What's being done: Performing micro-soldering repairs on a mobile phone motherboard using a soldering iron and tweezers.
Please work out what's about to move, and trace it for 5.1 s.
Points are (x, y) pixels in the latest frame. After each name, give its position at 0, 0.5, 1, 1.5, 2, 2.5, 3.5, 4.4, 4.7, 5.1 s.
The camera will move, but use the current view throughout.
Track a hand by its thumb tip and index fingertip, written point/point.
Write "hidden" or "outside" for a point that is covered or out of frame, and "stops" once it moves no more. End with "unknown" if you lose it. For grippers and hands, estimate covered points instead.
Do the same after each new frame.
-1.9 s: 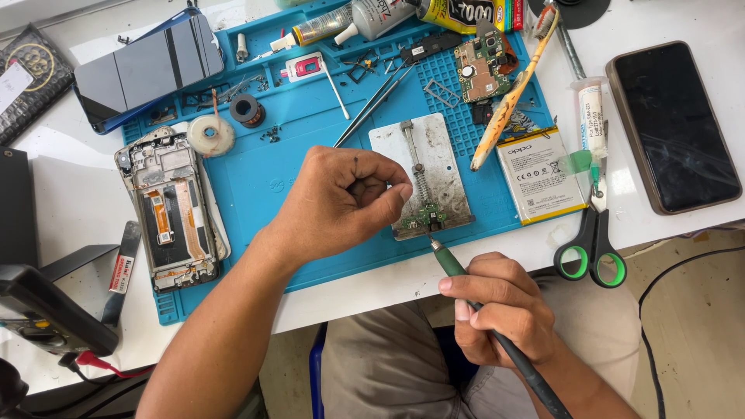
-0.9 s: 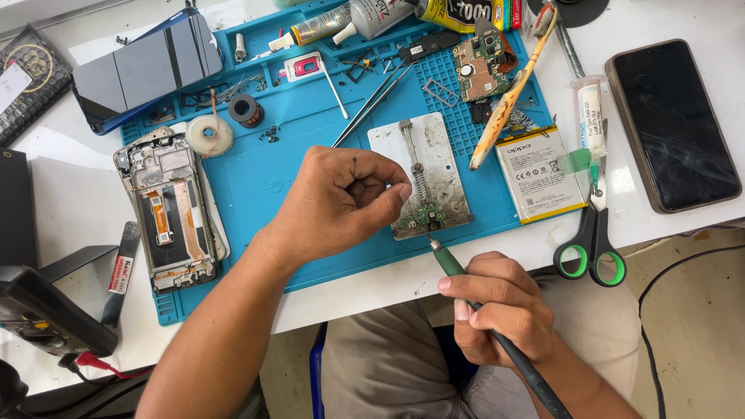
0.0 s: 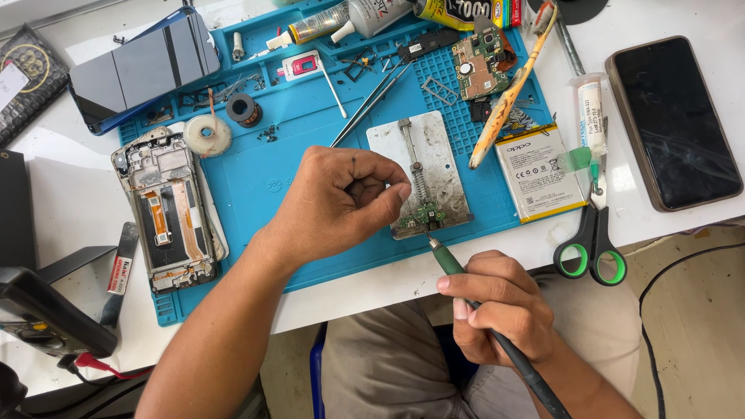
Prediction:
green and black soldering iron: (478, 306) (479, 306) (479, 306) (479, 307) (479, 307) (478, 306) (476, 306) (476, 307) (477, 306) (508, 293)
right hand: (462, 307)/(478, 319) (462, 306)/(479, 319) (463, 307)/(478, 320) (462, 307)/(477, 320) (463, 306)/(478, 320) (463, 306)/(477, 319) (461, 305)/(476, 320) (460, 306)/(475, 320) (462, 307)/(476, 320) (490, 292)/(510, 301)

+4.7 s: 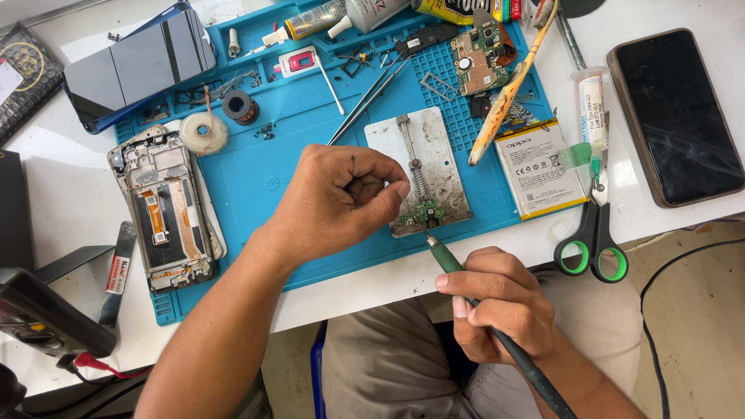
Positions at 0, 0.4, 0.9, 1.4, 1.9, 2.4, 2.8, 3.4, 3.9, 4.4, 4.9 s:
green and black soldering iron: (476, 304) (507, 291) (540, 220) (536, 218) stops
right hand: (461, 305)/(475, 318) (489, 289)/(510, 299) (522, 216)/(556, 201) (514, 216)/(548, 200) (511, 217)/(543, 202) (510, 217)/(542, 202) (512, 219)/(543, 204) (512, 218)/(542, 204) (509, 216)/(540, 202) (508, 215)/(540, 201) (513, 215)/(547, 195)

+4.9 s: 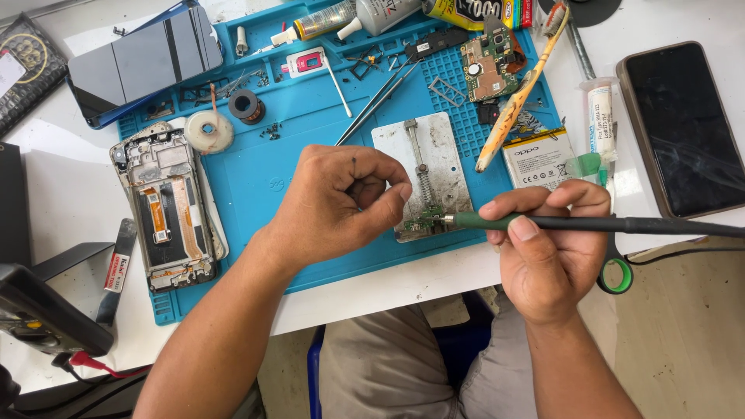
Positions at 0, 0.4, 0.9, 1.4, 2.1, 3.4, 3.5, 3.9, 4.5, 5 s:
green and black soldering iron: (542, 222) (549, 219) (545, 220) (537, 231) (514, 281) (511, 286) (514, 284) (513, 283) (547, 225) (539, 212)
thin solder wire: (413, 201) (394, 177) (394, 176) (398, 179) (395, 180) (399, 182) stops
left hand: (408, 189)/(406, 196) (385, 162)/(384, 167) (386, 162)/(384, 165) (389, 165)/(389, 167) (388, 166)/(386, 168) (390, 168)/(388, 172) stops
right hand: (522, 224)/(557, 205) (530, 226)/(576, 194) (528, 228)/(603, 163) (522, 239)/(575, 186) (499, 281)/(541, 276) (496, 288)/(531, 287) (500, 283)/(539, 283) (497, 285)/(536, 282) (533, 233)/(584, 182) (524, 223)/(583, 157)

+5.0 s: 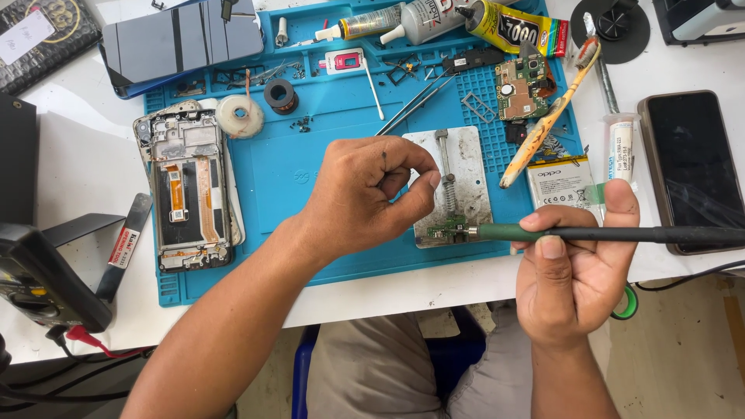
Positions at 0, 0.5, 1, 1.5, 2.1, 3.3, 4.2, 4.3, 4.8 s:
thin solder wire: (441, 191) (441, 192) (442, 194) (441, 193) (437, 195) (437, 205) stops
left hand: (436, 176)/(432, 177) (437, 179)/(433, 178) (435, 178)/(432, 179) (435, 180)/(431, 181) (432, 178)/(427, 178) (434, 182)/(430, 185) (436, 183)/(431, 183) (436, 182)/(431, 183) (435, 193)/(431, 195)
right hand: (553, 241)/(614, 185) (550, 243)/(610, 187) (550, 246)/(607, 190) (548, 245)/(607, 192) (553, 245)/(613, 191) (548, 245)/(602, 193) (545, 244)/(598, 193) stops

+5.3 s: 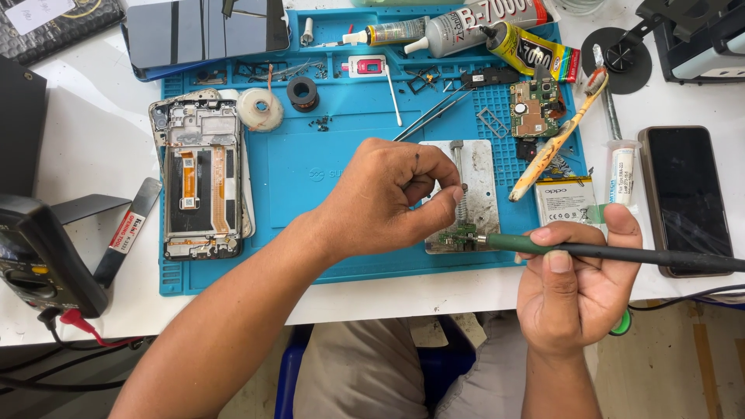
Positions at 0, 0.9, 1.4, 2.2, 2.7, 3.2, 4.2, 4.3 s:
left hand: (455, 195)/(452, 196) (458, 197)/(452, 196) (457, 195)/(450, 197) (456, 197)/(452, 198) (456, 197)/(452, 198) (458, 204)/(455, 206) (456, 210)/(456, 211) (456, 210)/(456, 211)

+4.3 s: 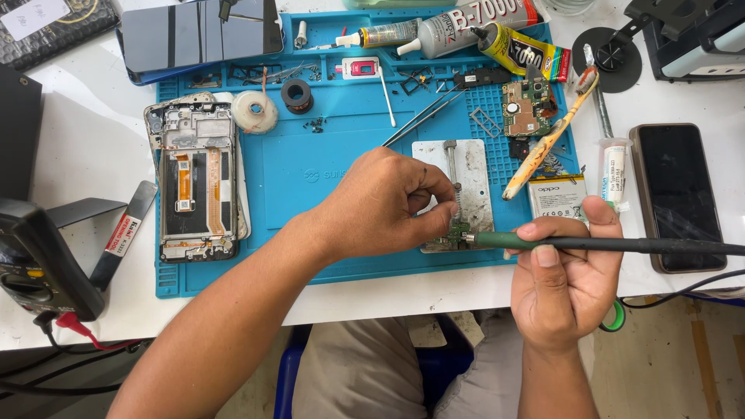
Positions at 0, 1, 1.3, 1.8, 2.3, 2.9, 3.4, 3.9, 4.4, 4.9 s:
green and black soldering iron: (565, 242) (562, 244) (565, 245) (561, 232) stops
right hand: (547, 250)/(589, 202) (544, 251)/(588, 205) (548, 252)/(590, 206) (544, 238)/(586, 190) (549, 233)/(590, 188) (543, 232)/(583, 188) (549, 234)/(589, 189) (542, 233)/(579, 189) stops

